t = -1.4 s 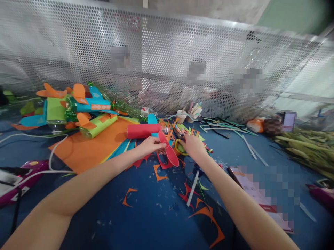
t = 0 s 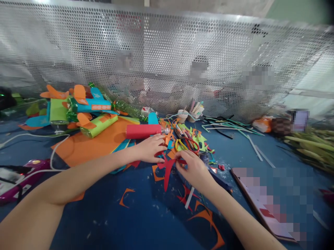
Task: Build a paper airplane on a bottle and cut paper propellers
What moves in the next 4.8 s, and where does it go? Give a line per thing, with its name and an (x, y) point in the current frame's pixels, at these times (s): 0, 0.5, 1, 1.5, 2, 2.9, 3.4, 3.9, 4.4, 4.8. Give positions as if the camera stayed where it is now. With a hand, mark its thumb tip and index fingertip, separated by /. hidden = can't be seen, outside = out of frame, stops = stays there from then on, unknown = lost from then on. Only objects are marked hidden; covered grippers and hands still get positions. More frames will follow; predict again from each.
red paper propeller: (170, 165) (169, 165) (168, 165) (170, 163) (171, 157) (163, 182) (170, 185) stops
red bottle airplane with blue wings: (146, 131) (146, 131) (146, 131) (146, 131) (147, 126) (158, 143) stops
dark blue hot glue gun: (215, 178) (215, 178) (215, 178) (215, 178) (215, 178) (206, 166) (206, 170) (216, 185) (195, 191) (195, 188)
red paper scrap with cut-out hole: (166, 136) (171, 128) (175, 122) (177, 116) (169, 118) stops
left hand: (164, 163)/(168, 150) (164, 160)/(161, 161) (176, 119)/(174, 117) (175, 120)/(172, 118) (167, 136)/(168, 137) (163, 186)/(164, 183) (167, 208)/(171, 187) (167, 206)/(171, 189) (168, 209)/(168, 192) (168, 209)/(167, 193)
right hand: (179, 161)/(175, 160) (179, 161)/(175, 161) (178, 164)/(174, 163) (179, 161)/(175, 161) (180, 158)/(178, 158) (213, 177)/(211, 168) (207, 180)/(208, 170) (206, 185)/(204, 196) (190, 197)/(187, 198) (189, 195)/(183, 188)

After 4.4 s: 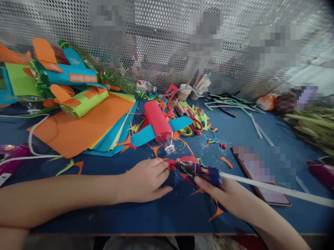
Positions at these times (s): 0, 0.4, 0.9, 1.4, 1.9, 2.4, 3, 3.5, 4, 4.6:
dark blue hot glue gun: (201, 172) (202, 170) (198, 169) (199, 169) (205, 169) (216, 173) (210, 181) (207, 175) (213, 176) (213, 176)
left hand: (172, 190)/(170, 172) (172, 190)/(170, 173) (172, 189)/(170, 173) (172, 190)/(169, 174) (173, 190)/(169, 174) (162, 149)/(178, 146) (171, 143)/(182, 133) stops
right hand: (196, 178)/(191, 177) (195, 176)/(187, 168) (193, 176)/(185, 168) (194, 177)/(186, 171) (200, 180)/(195, 175) (205, 175)/(205, 188) (195, 182)/(190, 176) (193, 176)/(191, 173) (197, 176)/(193, 168) (197, 175)/(194, 170)

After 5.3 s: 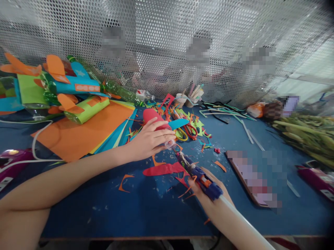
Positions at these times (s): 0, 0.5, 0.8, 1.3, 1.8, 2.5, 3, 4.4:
red paper propeller: (169, 169) (169, 169) (169, 169) (169, 169) (169, 169) (169, 169) (169, 169) (165, 144)
dark blue hot glue gun: (199, 176) (199, 178) (197, 177) (204, 178) (200, 179) (207, 172) (204, 176) (201, 177)
left hand: (168, 147)/(176, 138) (167, 147)/(177, 139) (167, 147)/(177, 138) (168, 147)/(176, 138) (168, 147)/(177, 138) (168, 148)/(177, 139) (165, 147)/(173, 142) (158, 151)/(170, 134)
right hand: (188, 178)/(187, 179) (186, 180)/(184, 175) (186, 181)/(184, 177) (191, 179)/(188, 176) (189, 180)/(186, 179) (198, 174)/(202, 173) (202, 169)/(200, 165) (175, 145)/(175, 146)

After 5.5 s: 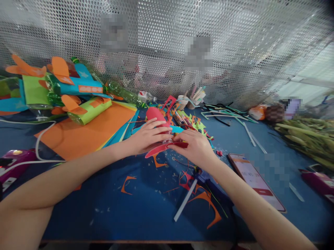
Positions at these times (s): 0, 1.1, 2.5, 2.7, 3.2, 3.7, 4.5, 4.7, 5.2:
red paper propeller: (166, 147) (166, 154) (160, 160) (163, 161) (167, 159) (168, 156) (148, 140) (142, 132) (131, 115)
red bottle airplane with blue wings: (158, 122) (161, 124) (159, 128) (159, 128) (159, 127) (163, 125) (157, 117) (151, 113) (151, 112)
dark blue hot glue gun: (205, 180) (205, 180) hidden hidden (202, 170) (206, 171) (204, 157) stops
left hand: (161, 146)/(172, 137) (160, 148)/(175, 148) (160, 158)/(167, 152) (164, 168)/(167, 154) (162, 157)/(167, 150) (165, 155)/(167, 144) (148, 130)/(154, 126) (139, 124)/(148, 121) (129, 110)/(139, 101)
right hand: (170, 145)/(174, 143) (169, 155)/(176, 153) (170, 158)/(171, 160) (171, 160)/(172, 163) (191, 168)/(197, 166) (210, 181)/(211, 174) (200, 160)/(200, 154) (182, 165)/(180, 161) (164, 159)/(164, 163)

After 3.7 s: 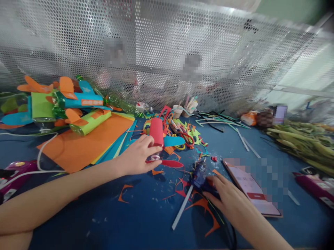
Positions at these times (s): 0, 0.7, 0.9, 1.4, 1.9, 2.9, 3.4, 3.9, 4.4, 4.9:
red paper propeller: (162, 162) (144, 148) (139, 140) (129, 125) (120, 112) (123, 114) stops
red bottle airplane with blue wings: (156, 134) (151, 127) (146, 123) (147, 122) (146, 121) (148, 118) stops
dark blue hot glue gun: (200, 177) (198, 163) stops
orange paper sheet: (82, 145) (82, 145) (82, 145) (82, 145) (82, 145) (82, 149) (89, 146) (104, 140) (149, 154) (156, 150)
left hand: (160, 161)/(162, 151) (144, 138)/(150, 134) (136, 133)/(145, 130) (127, 120)/(136, 112) (125, 119)/(121, 122) (110, 143)/(115, 134) unknown
right hand: (205, 186)/(206, 180) (194, 165)/(194, 160) (176, 171)/(175, 168) (160, 166)/(160, 170) (162, 167)/(162, 172) (162, 169)/(161, 173) (163, 169)/(162, 173) (163, 170)/(161, 170) (155, 205)/(152, 179) (169, 181)/(165, 175)

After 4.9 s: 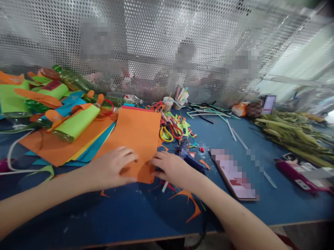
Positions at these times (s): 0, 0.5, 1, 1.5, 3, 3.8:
orange paper sheet: (133, 142) (128, 137) (130, 138) (125, 137) (122, 135) (123, 135)
left hand: (135, 177)/(138, 161) (129, 173)/(130, 173) (124, 173)/(126, 173) (116, 166)/(118, 165) (111, 165)/(122, 163) (114, 170)/(126, 168)
right hand: (153, 173)/(150, 167) (147, 173)/(148, 172) (151, 172)/(152, 172) (151, 161)/(157, 165) (149, 158)/(155, 157) (151, 158)/(153, 160)

